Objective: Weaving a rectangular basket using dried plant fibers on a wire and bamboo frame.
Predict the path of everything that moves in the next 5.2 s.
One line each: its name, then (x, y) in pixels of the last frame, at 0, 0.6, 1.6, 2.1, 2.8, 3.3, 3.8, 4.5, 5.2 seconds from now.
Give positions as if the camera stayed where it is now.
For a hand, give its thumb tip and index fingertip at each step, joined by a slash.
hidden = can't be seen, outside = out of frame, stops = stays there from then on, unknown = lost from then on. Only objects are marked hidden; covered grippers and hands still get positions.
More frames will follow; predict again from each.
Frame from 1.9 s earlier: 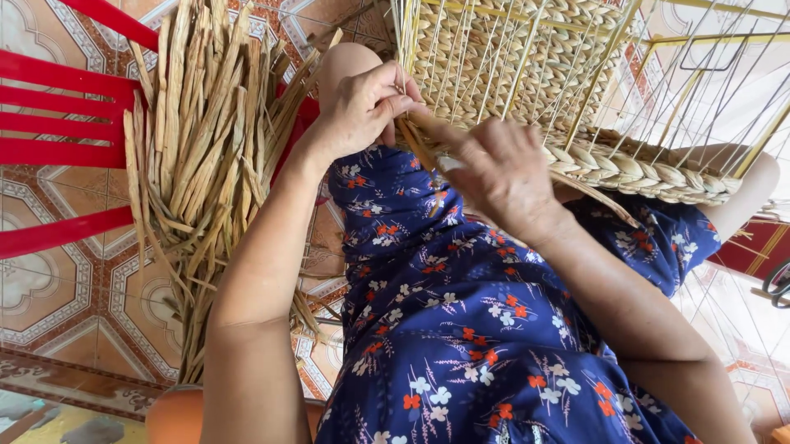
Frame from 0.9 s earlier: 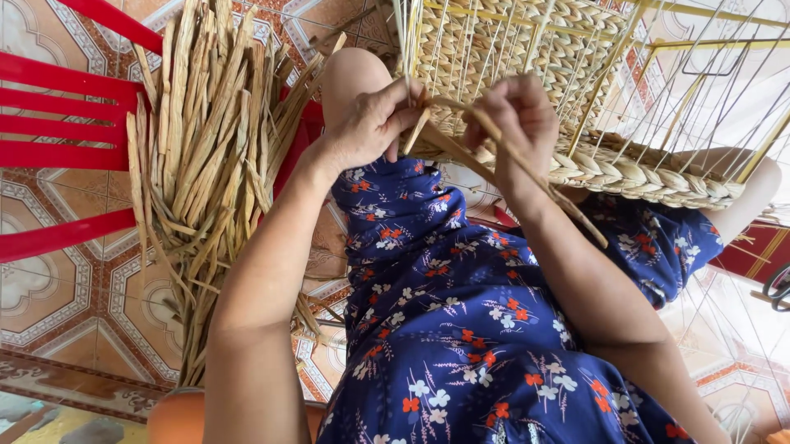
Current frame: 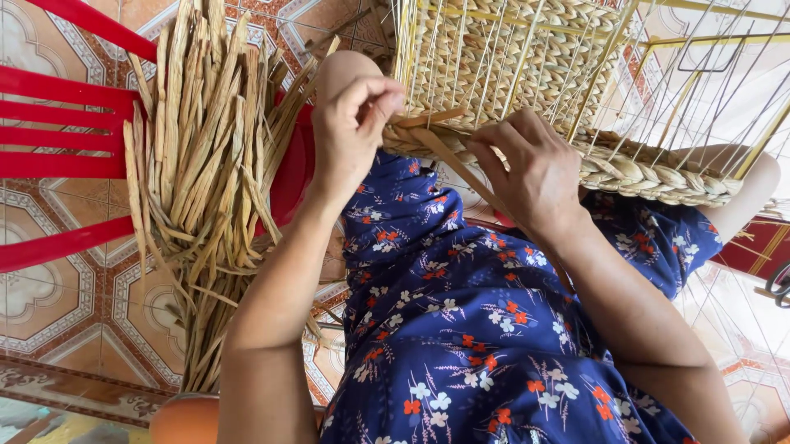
braided dried fiber strands: (463, 160) (461, 128) (451, 169) (487, 153) (478, 149) (466, 137) (456, 147) (486, 116) (488, 154)
left hand: (408, 103)/(408, 90) (443, 136)/(444, 134) (427, 121)/(426, 112) (445, 129)/(447, 125) (460, 129)/(448, 103) (441, 110)/(444, 112) (451, 120)/(462, 129) (466, 131)/(454, 127) (475, 135)/(469, 132)
right hand: (471, 147)/(480, 139) (475, 121)/(478, 120) (451, 92)/(453, 97) (488, 149)/(512, 124) (506, 150)/(512, 140) (452, 168)/(474, 160) (460, 174)/(472, 142) (502, 141)/(504, 136) (508, 148)/(511, 120)

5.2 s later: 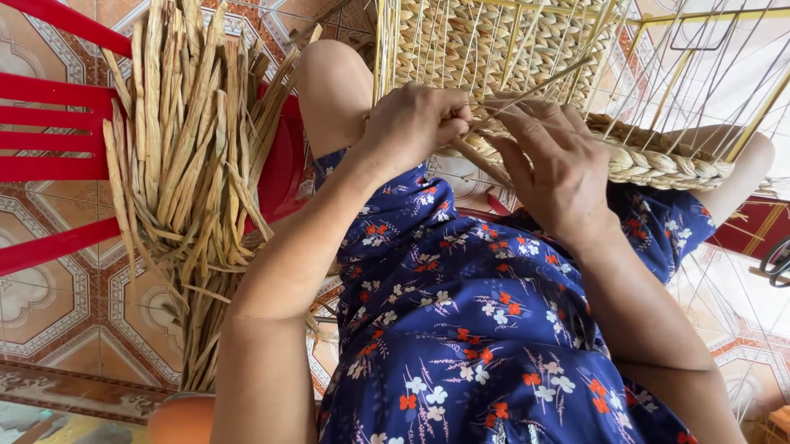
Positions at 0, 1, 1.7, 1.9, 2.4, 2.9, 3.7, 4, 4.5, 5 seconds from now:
braided dried fiber strands: (479, 146) (471, 152) (513, 186) (511, 178) (507, 178) (477, 188) (534, 123) (486, 123) (512, 136) (507, 147)
long greenish dried fiber strand: hidden (222, 156) (454, 153) (585, 152) (607, 169) (627, 185) (649, 205) (633, 213) (557, 187) (644, 233)
left hand: (467, 127)/(460, 123) (232, 128)/(219, 129) (441, 153)/(441, 144) (451, 142)/(453, 123) (455, 121)/(453, 106) (448, 129)/(445, 125) (473, 137)/(473, 126) (459, 121)/(458, 117) (475, 125)/(482, 118) (468, 102)/(462, 84)
right hand: (497, 139)/(499, 109) (498, 143)/(497, 134) (574, 134)/(563, 116) (756, 144)/(747, 121) (658, 196)/(671, 191) (465, 129)/(469, 113) (524, 130)/(512, 107) (482, 109)/(486, 95) (539, 147)/(557, 117) (509, 179)/(540, 135)

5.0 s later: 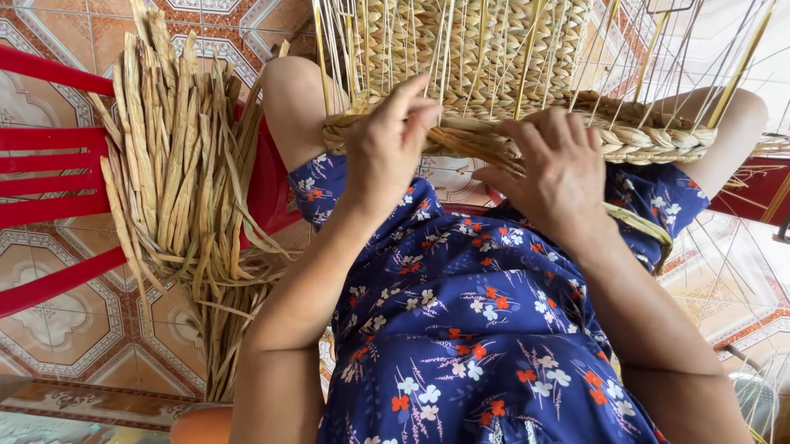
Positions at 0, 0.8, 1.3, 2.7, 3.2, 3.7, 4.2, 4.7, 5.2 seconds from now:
braided dried fiber strands: (475, 141) (484, 108) (512, 96) (500, 128) (510, 123) (499, 92) (509, 134) (527, 140) (527, 137)
long greenish dried fiber strand: (623, 216) (601, 128) (610, 146) (622, 142) (667, 179) (636, 199) (537, 155) (577, 181) (578, 181)
left hand: (430, 100)/(424, 84) (467, 120)/(454, 119) (452, 127)/(448, 111) (493, 126)/(483, 97) (490, 131)/(487, 130) (477, 119)/(478, 121) (493, 114)/(501, 116) (241, 92)/(232, 85) (200, 152)/(201, 151)
right hand: (483, 173)/(508, 126) (485, 145)/(487, 135) (480, 130)/(484, 130) (482, 164)/(490, 151) (534, 109)/(540, 108) (515, 98)/(513, 101) (540, 132)/(550, 122) (586, 139)/(592, 138) (599, 142)/(597, 135)

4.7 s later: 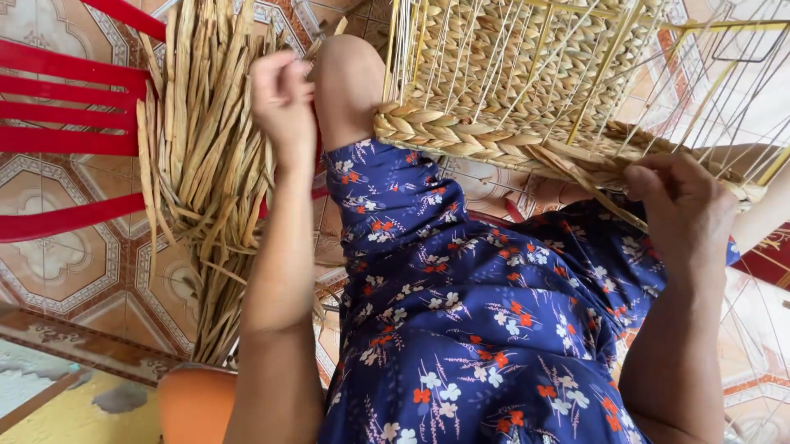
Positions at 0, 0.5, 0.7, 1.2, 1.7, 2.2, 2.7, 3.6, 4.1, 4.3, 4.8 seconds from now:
woven basket on wire frame: (568, 84) (566, 80) (565, 79) (574, 81) (574, 81) (574, 81) (574, 81) (574, 81) (571, 96) (572, 99) (566, 99)
long greenish dried fiber strand: (617, 210) (617, 210) (641, 218) (641, 218) (641, 218) (641, 218) (641, 218) (641, 218) (604, 191) (703, 246) (684, 259)
tan dried fiber strand: hidden (239, 96) (247, 83) (461, 190) (492, 240) (489, 203) (661, 191) (698, 211) (721, 224) (741, 228) (727, 211)
tan dried fiber strand: hidden hidden hidden hidden (275, 75) (485, 159) (652, 193) (685, 214) (706, 227) (741, 236) (732, 224)
left hand: (297, 65)/(290, 56) (238, 118)/(239, 117) (242, 103)/(253, 96) (394, 181)/(398, 177) (279, 86)/(272, 90) (465, 173)/(466, 170) (529, 243)/(547, 203) (548, 225)/(569, 200) (550, 137)/(555, 115) (553, 132)/(556, 122) (527, 154)/(536, 142)
right hand: (637, 170)/(642, 169) (649, 174)/(648, 167) (667, 159)/(655, 156) (488, 154)/(476, 152) (526, 155)/(520, 153) (518, 157)/(526, 109) outside unknown

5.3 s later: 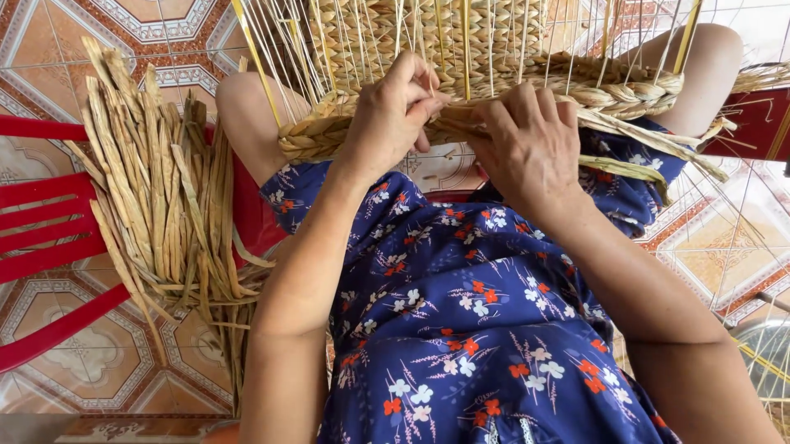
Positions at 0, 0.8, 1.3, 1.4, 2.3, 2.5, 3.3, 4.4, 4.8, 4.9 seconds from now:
woven basket on wire frame: (459, 62) (460, 63) (460, 55) (464, 54) (443, 52) (421, 44) (437, 49) stops
long greenish dried fiber strand: (617, 168) (599, 51) (679, 5) (664, 6) (564, 63) (573, 73) (606, 114) (629, 128) (642, 165) (628, 168)
tan dried fiber strand: (630, 131) (631, 144) (640, 156) (644, 165) (638, 170) (644, 171) (511, 165) (601, 173) (645, 100) (605, 59)
tan dried fiber strand: (642, 138) (643, 149) (646, 152) (650, 160) (651, 153) (654, 150) (540, 141) (607, 178) (651, 109) (618, 63)
left hand: (441, 95)/(427, 82) (459, 111)/(446, 107) (456, 91)/(454, 97) (459, 93)/(464, 100) (355, 81)/(354, 61) (367, 92)/(370, 82) (263, 71)/(243, 32) (433, 110)/(453, 103) (466, 104)/(458, 105) (459, 100)/(452, 105)
right hand: (470, 143)/(483, 119) (499, 101)/(504, 92) (490, 84)/(488, 54) (484, 83)/(483, 39) (555, 82)/(543, 77) (506, 115)/(489, 102) (647, 151)/(638, 137) (479, 141)/(488, 122) (481, 104)/(480, 89) (477, 119)/(471, 103)

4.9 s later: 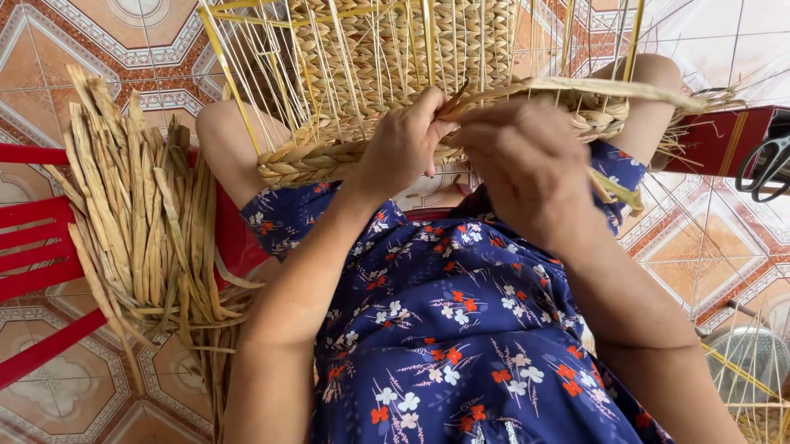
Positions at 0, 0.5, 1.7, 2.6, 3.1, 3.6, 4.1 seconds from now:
long greenish dried fiber strand: (611, 185) (590, 170) (524, 195) (562, 131) (568, 110) (531, 128) (539, 126)
tan dried fiber strand: (586, 86) (571, 82) (622, 164) (648, 179) (497, 155) (535, 188) (507, 154)
tan dried fiber strand: (599, 90) (565, 120) (625, 170) (650, 181) (503, 153) (536, 159) (512, 157)
left hand: (451, 122)/(444, 126) (446, 120)/(434, 116) (454, 115)/(464, 107) (458, 125)/(461, 113) (475, 118)/(472, 119) (473, 103)/(482, 98) (475, 128)/(486, 106)
right hand: (470, 140)/(466, 126) (469, 132)/(464, 108) (498, 135)/(503, 121) (485, 114)/(487, 92) (586, 114)/(560, 116) (548, 127)/(567, 122) (521, 164)/(531, 150)

